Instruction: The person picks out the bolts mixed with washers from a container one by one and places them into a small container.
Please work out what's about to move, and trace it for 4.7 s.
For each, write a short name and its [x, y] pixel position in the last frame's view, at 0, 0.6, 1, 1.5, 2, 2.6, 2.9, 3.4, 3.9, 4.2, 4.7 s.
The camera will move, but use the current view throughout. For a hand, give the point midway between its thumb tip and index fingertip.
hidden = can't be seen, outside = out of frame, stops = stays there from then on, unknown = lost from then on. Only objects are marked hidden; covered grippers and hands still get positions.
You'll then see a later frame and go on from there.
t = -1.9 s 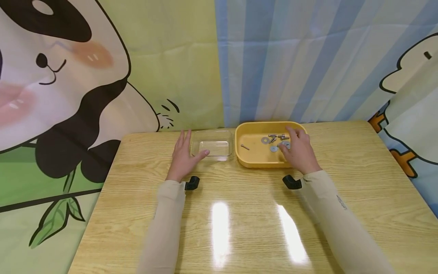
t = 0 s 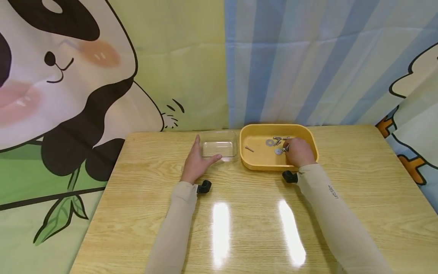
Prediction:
short silver hex bolt: [285, 149] [285, 150] [286, 146] [279, 144] [270, 142] [260, 140] [254, 140] [242, 143] [235, 143] [231, 145] [230, 146]
right hand: [284, 150] [286, 151] [282, 148] [278, 145] [269, 143] [259, 141] [253, 142] [241, 144] [234, 145] [231, 146] [228, 148]

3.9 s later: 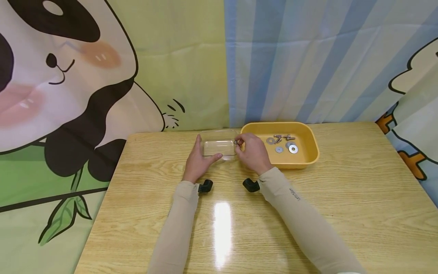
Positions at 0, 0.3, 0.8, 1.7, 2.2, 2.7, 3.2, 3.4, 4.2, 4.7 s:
short silver hex bolt: [237, 142] [233, 143] [231, 144] [231, 148] [217, 152] [217, 152] hidden hidden hidden hidden
right hand: [235, 143] [232, 145] [229, 146] [229, 149] [229, 149] [231, 146] [238, 142] [242, 141] [263, 138] [270, 138]

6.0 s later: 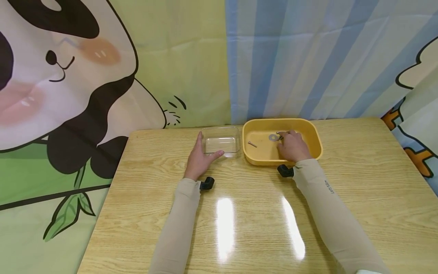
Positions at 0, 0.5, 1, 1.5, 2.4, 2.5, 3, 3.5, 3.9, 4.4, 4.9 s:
small dark steel bolt: hidden hidden [281, 144] [280, 144] [279, 140] [278, 140] [276, 139] [270, 138] [267, 136] [261, 137] [255, 138]
right hand: [278, 139] [279, 143] [279, 146] [279, 146] [280, 141] [279, 141] [276, 141] [270, 138] [267, 137] [261, 138] [255, 139]

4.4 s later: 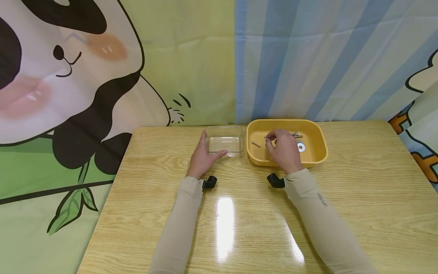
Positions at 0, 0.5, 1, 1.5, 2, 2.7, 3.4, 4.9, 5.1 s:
small dark steel bolt: [266, 138] [260, 139] [252, 140] [247, 141] [241, 143] [237, 145] [236, 147] [231, 151] [231, 151]
right hand: [266, 139] [260, 139] [252, 141] [245, 142] [240, 143] [235, 146] [234, 148] [250, 140] [253, 140]

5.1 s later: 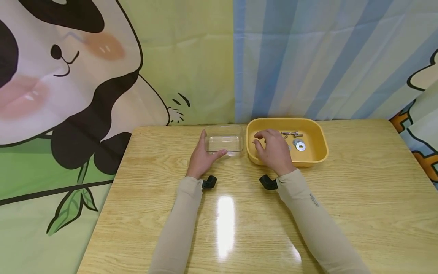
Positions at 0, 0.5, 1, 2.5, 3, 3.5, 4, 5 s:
right hand: [253, 139] [262, 139] [268, 141] [253, 144] [254, 145] [256, 144] [257, 143] [252, 141]

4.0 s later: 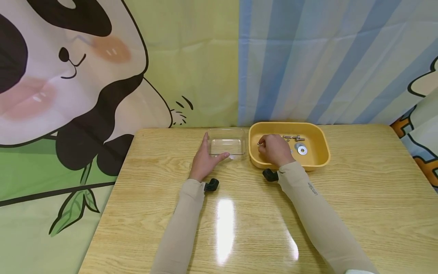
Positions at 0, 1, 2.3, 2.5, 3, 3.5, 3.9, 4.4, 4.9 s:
long thin steel bolt: [260, 145] [256, 143] [245, 142] [243, 142] [239, 143] [236, 145] [236, 147] stops
right hand: [259, 146] [254, 144] [244, 143] [242, 143] [238, 145] [236, 147] stops

